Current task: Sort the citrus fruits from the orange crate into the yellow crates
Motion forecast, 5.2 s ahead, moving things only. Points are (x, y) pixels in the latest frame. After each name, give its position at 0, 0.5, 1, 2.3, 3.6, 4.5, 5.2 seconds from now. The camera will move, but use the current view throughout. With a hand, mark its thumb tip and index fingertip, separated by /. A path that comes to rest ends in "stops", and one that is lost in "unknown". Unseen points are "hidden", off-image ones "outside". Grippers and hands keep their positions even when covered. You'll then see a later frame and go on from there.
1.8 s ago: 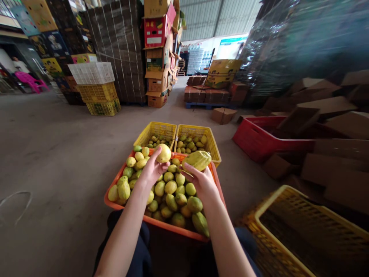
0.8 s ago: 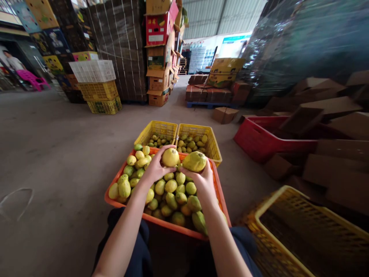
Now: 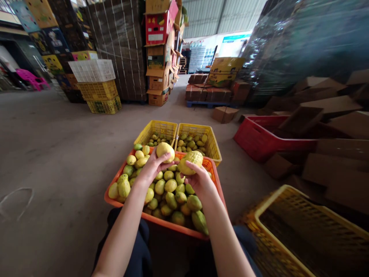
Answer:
smooth yellow lemon: (165, 152) (166, 154) (162, 156) (158, 156) (158, 156) (162, 156) (166, 154)
large ridged yellow citron: (191, 162) (188, 166) (190, 164) (188, 170) (186, 169) (186, 167) (190, 161)
left hand: (171, 153)/(168, 145) (164, 147)/(169, 148) (158, 145)/(166, 149) (154, 147)/(160, 148) (154, 147)/(161, 147) (157, 150)/(164, 149) (175, 157)/(161, 142)
right hand: (185, 160)/(185, 161) (188, 154)/(183, 161) (190, 156)/(190, 160) (188, 156)/(186, 159) (189, 158)/(186, 159) (188, 158)/(182, 160) (179, 165)/(195, 153)

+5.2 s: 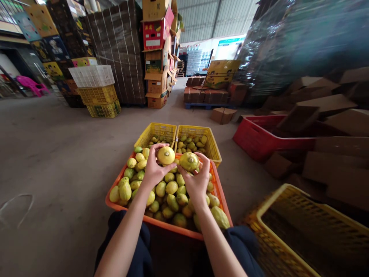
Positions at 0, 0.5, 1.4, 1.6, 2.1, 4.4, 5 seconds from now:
smooth yellow lemon: (166, 155) (170, 155) (170, 166) (180, 201) (163, 143) hidden hidden
large ridged yellow citron: (189, 162) (187, 162) (196, 169) (208, 168) (224, 170) hidden hidden
large yellow lemon: hidden hidden (143, 164) (143, 164) hidden (147, 163) (204, 185)
left hand: (174, 158)/(160, 144) (166, 148)/(169, 146) (169, 156)/(175, 160) (185, 191)/(183, 192) (168, 144)/(166, 148) (155, 163)/(149, 161) (187, 174)/(190, 174)
right hand: (179, 166)/(194, 154) (193, 157)/(191, 158) (200, 157)/(194, 157) (212, 158)/(206, 157) (228, 160)/(223, 157) (204, 180)/(205, 178) (201, 173)/(201, 174)

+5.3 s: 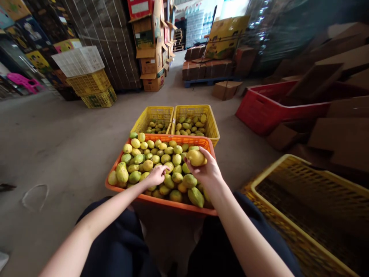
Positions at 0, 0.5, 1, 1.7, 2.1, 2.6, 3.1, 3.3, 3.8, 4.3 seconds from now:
large yellow lemon: (196, 158) (196, 158) (190, 155) (167, 152) (156, 153) (153, 154) (161, 155) stops
small green-yellow lemon: hidden (168, 183) (162, 175) (150, 155) (142, 157) (141, 157) (150, 157) stops
left hand: (162, 175)/(170, 171) (166, 190)/(173, 176) unknown
right hand: (197, 149)/(197, 150) (194, 148)/(195, 150) (184, 143)/(187, 146) (164, 149)/(171, 145) (151, 157)/(160, 144) (150, 156)/(156, 144) (167, 146)/(165, 148) (169, 147)/(164, 150) stops

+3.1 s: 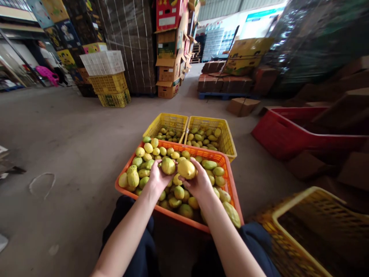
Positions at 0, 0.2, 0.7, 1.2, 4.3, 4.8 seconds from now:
large yellow lemon: (186, 168) (188, 169) (189, 169) (188, 168) hidden (192, 172)

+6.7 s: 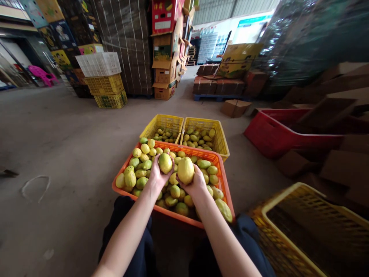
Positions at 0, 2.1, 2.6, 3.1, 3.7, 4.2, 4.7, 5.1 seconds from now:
large yellow lemon: (186, 170) (199, 181) (199, 182) (199, 183) (201, 172) (199, 171) (194, 172) (195, 174)
small green-yellow lemon: (165, 162) (157, 169) (151, 165) (156, 166) (163, 166) (160, 166) stops
left hand: (161, 154)/(164, 152) (155, 158)/(158, 158) (149, 156)/(152, 155) unknown
right hand: (189, 163)/(186, 164) (202, 175)/(196, 172) unknown

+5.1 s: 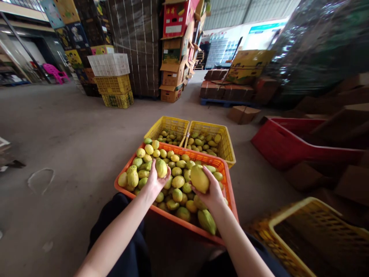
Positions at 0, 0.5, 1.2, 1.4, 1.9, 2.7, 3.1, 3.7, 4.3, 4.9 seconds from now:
large yellow lemon: (199, 178) (199, 178) (197, 179) (199, 178) (196, 179) (198, 186) (198, 188) (198, 175) stops
small green-yellow lemon: (161, 168) (159, 168) (161, 167) (163, 167) (164, 168) (173, 176) (173, 180) (170, 167) (170, 159) (171, 166)
left hand: (156, 159)/(160, 160) (156, 159)/(159, 161) (157, 161)/(162, 158) (159, 157)/(164, 158) (161, 160)/(165, 158) (179, 163)/(176, 170) (182, 166)/(180, 177) (171, 157)/(175, 157) (166, 156)/(172, 152) (170, 156)/(177, 156)
right hand: (200, 168)/(197, 168) (201, 166)/(197, 168) (200, 168)/(196, 169) (200, 167)/(200, 169) (197, 168)/(197, 170) (194, 171)/(194, 175) (193, 172)/(196, 175) (200, 163)/(195, 162) (200, 164)/(193, 161) (199, 161)/(194, 162)

